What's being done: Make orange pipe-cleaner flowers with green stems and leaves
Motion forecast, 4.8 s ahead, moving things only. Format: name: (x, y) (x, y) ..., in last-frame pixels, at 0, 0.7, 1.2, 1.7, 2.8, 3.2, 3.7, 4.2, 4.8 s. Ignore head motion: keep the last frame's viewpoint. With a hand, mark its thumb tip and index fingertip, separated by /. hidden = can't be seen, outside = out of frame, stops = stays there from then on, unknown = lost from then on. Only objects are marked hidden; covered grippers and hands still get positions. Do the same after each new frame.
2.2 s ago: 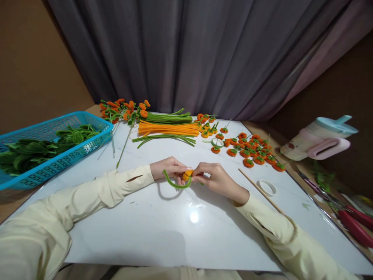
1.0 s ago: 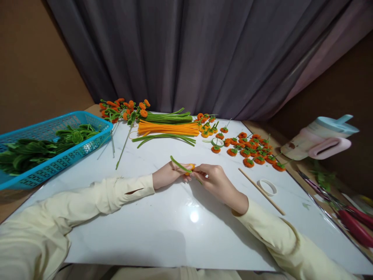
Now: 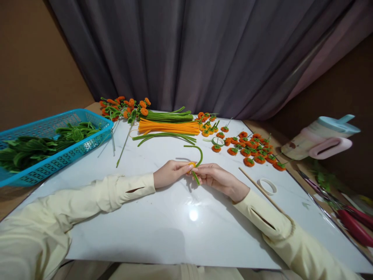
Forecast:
orange pipe-cleaner flower with long green stem: (193, 166) (187, 165) (185, 163) (182, 158) (191, 160) (190, 162) (189, 166) (188, 157) (190, 165)
left hand: (194, 167)/(198, 174) (190, 159)/(192, 164) (186, 158)/(189, 161) (180, 154)/(186, 155) (191, 165)/(192, 157) (192, 170)/(192, 159) (191, 174)/(192, 164) (189, 155)/(188, 158) (195, 164)/(192, 167)
right hand: (192, 170)/(192, 173) (197, 165)/(193, 164) (201, 162)/(204, 174) (202, 160)/(199, 156) (198, 164)/(196, 161) (198, 167)/(195, 165) (192, 169)/(198, 164) (197, 165)/(195, 161) (196, 171)/(188, 169)

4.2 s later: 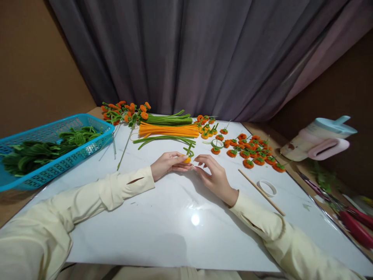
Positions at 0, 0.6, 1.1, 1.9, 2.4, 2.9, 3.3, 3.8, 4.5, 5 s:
orange pipe-cleaner flower with long green stem: (187, 159) (189, 167) (190, 169) (190, 165) (191, 171) (192, 171) (191, 172) (191, 168) stops
left hand: (188, 157)/(188, 160) (194, 166)/(192, 169) (194, 169)/(192, 169) (193, 169)/(191, 162) (192, 175)/(195, 170) (191, 173)/(195, 170) (190, 174)/(195, 172) (190, 167)/(193, 166) (189, 166)/(193, 164) (189, 166)/(193, 163)
right hand: (196, 167)/(194, 164) (195, 173)/(188, 171) (194, 174)/(189, 171) (189, 174)/(191, 164) (186, 182)/(181, 159) (187, 180)/(182, 158) (188, 180)/(180, 163) (189, 178)/(182, 164) (193, 171)/(184, 161) (192, 169)/(184, 160)

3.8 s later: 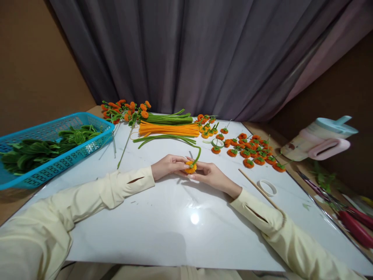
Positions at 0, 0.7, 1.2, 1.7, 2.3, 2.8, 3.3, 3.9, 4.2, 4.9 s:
orange pipe-cleaner flower with long green stem: (191, 167) (191, 165) (190, 165) (190, 163) (190, 164) (189, 160) (189, 161) (190, 163) (188, 163) (187, 168)
left hand: (191, 166)/(194, 166) (190, 166)/(194, 163) (190, 166)/(193, 162) (190, 164)/(193, 161) (189, 164)/(193, 161) (187, 158)/(190, 158) (187, 162)/(189, 158) (190, 163)/(188, 160) (190, 175)/(191, 158) (184, 175)/(188, 162)
right hand: (190, 177)/(183, 163) (194, 170)/(184, 160) (193, 169)/(185, 159) (194, 167)/(185, 157) (193, 166)/(186, 158) (196, 167)/(195, 160) (197, 167)/(193, 164) (199, 168)/(193, 167) (198, 168)/(193, 168) (194, 169)/(191, 171)

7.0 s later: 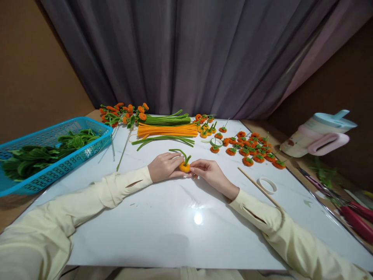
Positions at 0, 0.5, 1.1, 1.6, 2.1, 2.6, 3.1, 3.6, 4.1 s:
orange pipe-cleaner flower with long green stem: (185, 166) (184, 166) (183, 167) (183, 162) (187, 169) (192, 163) (189, 166) (189, 169) (186, 165)
left hand: (187, 176)/(184, 160) (187, 175)/(186, 161) (188, 174)/(184, 172) (188, 167)/(186, 168) (185, 164)/(191, 174) (191, 163)/(185, 168) (188, 170)/(190, 159) (189, 171)/(190, 165) (187, 162)/(190, 163)
right hand: (189, 168)/(189, 168) (189, 168)/(189, 168) (189, 170)/(188, 170) (193, 172)/(189, 165) (194, 175)/(188, 170) (196, 164)/(194, 157) (195, 163)/(192, 162) (193, 164)/(191, 164) (195, 169)/(186, 159)

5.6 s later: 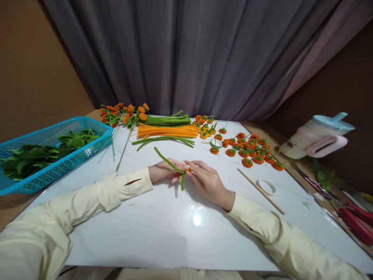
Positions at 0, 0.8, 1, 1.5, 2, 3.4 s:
left hand: (191, 166)/(189, 177) (188, 160)/(182, 178) (187, 159)/(186, 173) (185, 162)/(188, 171) (188, 167)/(186, 176) (192, 168)/(185, 176)
right hand: (191, 174)/(183, 165) (191, 175)/(187, 166) (190, 176)/(185, 164) (190, 173)/(189, 163) (187, 177)/(184, 165) (193, 171)/(190, 174)

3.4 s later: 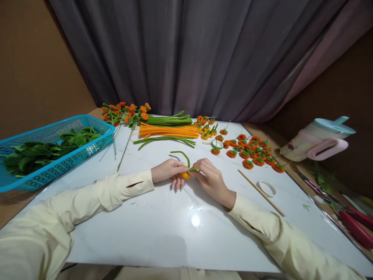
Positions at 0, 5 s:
left hand: (193, 168)/(186, 176) (182, 164)/(187, 166)

